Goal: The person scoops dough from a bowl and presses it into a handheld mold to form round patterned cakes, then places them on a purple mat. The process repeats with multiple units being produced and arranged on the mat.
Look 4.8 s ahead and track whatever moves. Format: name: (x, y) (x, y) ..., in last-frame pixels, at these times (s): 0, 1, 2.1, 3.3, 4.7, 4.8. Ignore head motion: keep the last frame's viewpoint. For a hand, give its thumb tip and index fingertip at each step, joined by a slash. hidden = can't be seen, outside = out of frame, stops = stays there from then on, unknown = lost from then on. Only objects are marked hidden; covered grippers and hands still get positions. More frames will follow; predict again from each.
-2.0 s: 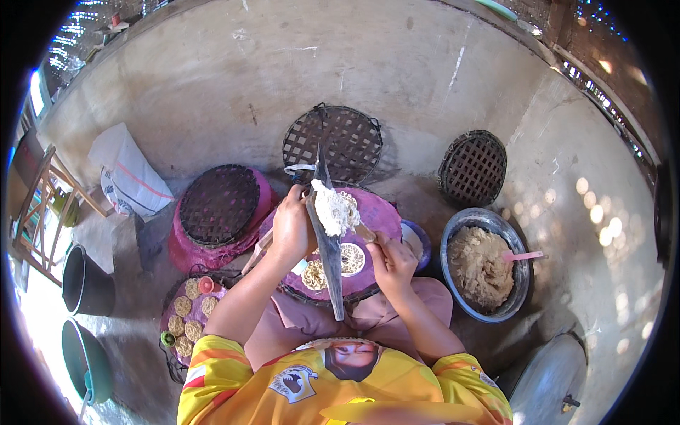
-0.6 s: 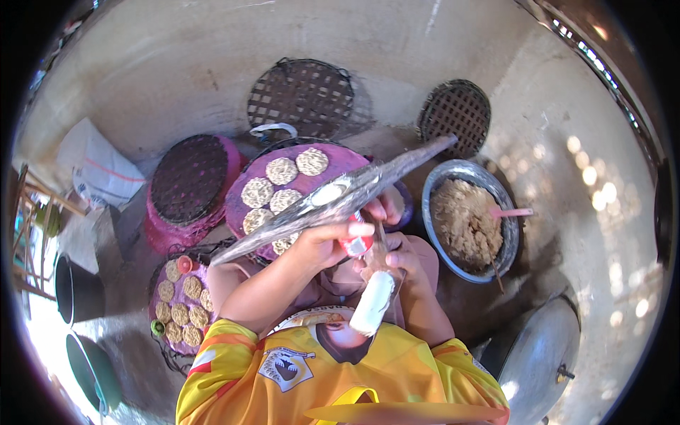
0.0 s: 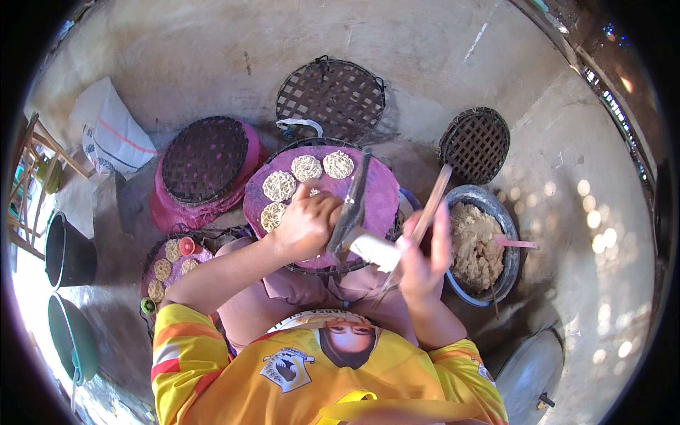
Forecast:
dough press barrel with dark handle and red can: (352, 207) (379, 221) (361, 221) (400, 221) (455, 255) (454, 256)
white plunger with wooden handle: (402, 253) (397, 214) (358, 204) (399, 226) (447, 277) (447, 277)
white plastic ring mold: (340, 226) (340, 226) (340, 226) (361, 194) (340, 196) (340, 196)
left hand: (331, 228)/(339, 208) (370, 240)/(433, 278) (367, 240)/(396, 268) (390, 243)/(432, 288) (307, 281)/(290, 250) (306, 280)/(291, 249)
right hand: (398, 240)/(429, 202) (414, 156)/(396, 133) (396, 179)/(366, 174) (358, 217)/(382, 166) (495, 264)/(514, 222) (496, 265)/(515, 223)

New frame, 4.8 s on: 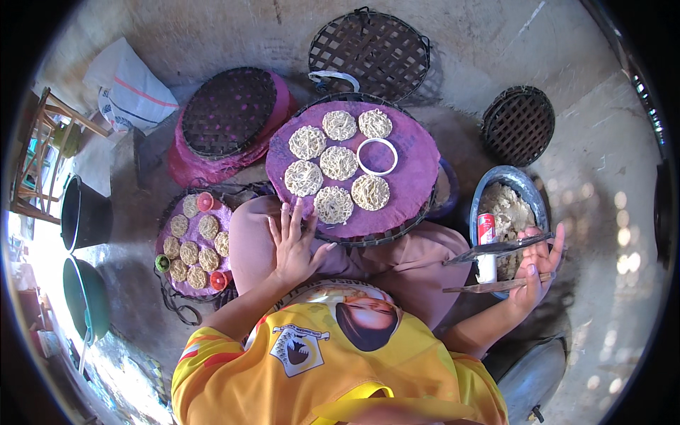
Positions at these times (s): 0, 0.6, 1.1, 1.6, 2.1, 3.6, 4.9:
dough press barrel with dark handle and red can: (491, 246) (491, 247) (491, 248) (492, 249) (493, 249) (386, 167) (386, 165)
white plunger with wooden handle: (489, 283) (489, 283) (489, 284) (488, 284) (489, 284) (420, 158) (406, 156)
left hand: (328, 247)/(315, 213) (332, 234)/(321, 204) (334, 235)/(325, 210) (338, 229)/(330, 206) (311, 246)/(313, 236) (389, 184)/(444, 209) (398, 184)/(422, 205)
right hand: (533, 268)/(559, 224) (527, 271)/(556, 225) (525, 272)/(555, 225) (526, 273)/(556, 226) (524, 272)/(561, 228) (398, 97)/(392, 92) (373, 77)/(379, 101)

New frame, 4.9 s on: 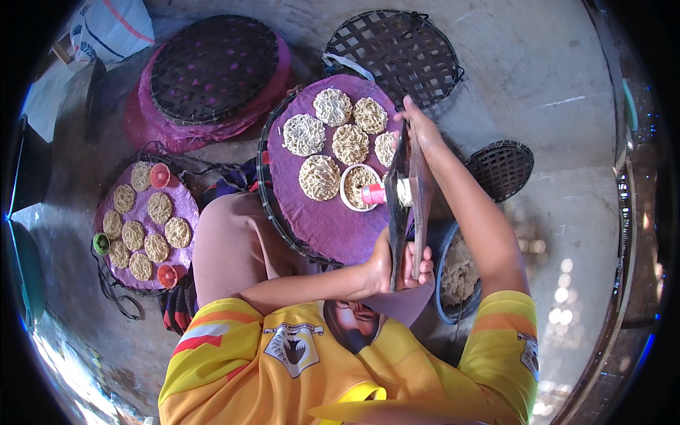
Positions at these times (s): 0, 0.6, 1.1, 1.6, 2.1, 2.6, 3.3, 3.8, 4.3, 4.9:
dough press barrel with dark handle and red can: (393, 195) (395, 198) (442, 216) (470, 284) (455, 275) (434, 258) (417, 285) (451, 220) (483, 258) (504, 274)
white plunger with wooden handle: (416, 193) (422, 191) (481, 234) (493, 327) (492, 305) (467, 303) (489, 295) (481, 291) (471, 299) (471, 299)
white plastic ring mold: (361, 188) (361, 188) (360, 186) (392, 213) (378, 223) stops
wooden dough spatula: hidden hidden hidden hidden hidden (464, 325) (464, 325) (464, 325) (457, 329) (452, 318)
left hand: (400, 217)/(424, 251) (411, 223)/(415, 255) (422, 237)/(427, 307) (439, 284)/(445, 343) (428, 275)/(440, 324) (418, 258)/(432, 247) (430, 299)/(442, 276) (463, 248)/(470, 223) (480, 282)/(491, 267) (489, 305)/(506, 283)
right hand: (409, 96)/(399, 119) (431, 143)/(397, 143) (362, 209)/(384, 153) (386, 237)/(427, 185) (494, 263)/(469, 218) (494, 252)/(470, 225) (434, 308)/(440, 271) (457, 283)/(423, 292) (458, 299)/(461, 298) (449, 292)/(446, 293)

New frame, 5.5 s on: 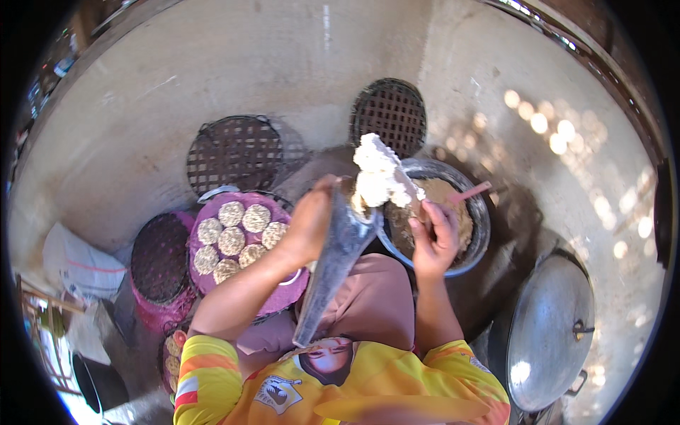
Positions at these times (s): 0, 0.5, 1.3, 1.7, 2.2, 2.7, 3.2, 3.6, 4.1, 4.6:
dough press barrel with dark handle and red can: (345, 234) (262, 238) (233, 262) (221, 265) (214, 262) (203, 264) (162, 244) (222, 239) (227, 262) (267, 273)
white plunger with wooden handle: (358, 260) (358, 260) (358, 260) (358, 260) (358, 260) (358, 260) (358, 260) (302, 304) (289, 267) (263, 306)
wooden dough spatula: (412, 202) (303, 205) (250, 257) (246, 251) (251, 232) (270, 228) (415, 222) (442, 261) stops
left hand: (348, 191)/(352, 184) (265, 224)/(255, 197) (234, 250)/(212, 227) (220, 250)/(206, 232) (193, 231)/(194, 222) (210, 235)/(208, 213) (194, 249)/(189, 226) (227, 260)/(250, 233) (243, 276)/(230, 259) (265, 299)/(260, 278)
right hand: (411, 222)/(423, 204) (336, 202)/(340, 198) (289, 264)/(283, 251) (285, 264)/(271, 247) (270, 240)/(264, 224) (282, 239)/(279, 228) (421, 233)/(422, 225) (314, 267)/(299, 275) (288, 225)/(288, 200) (282, 306)/(279, 264)

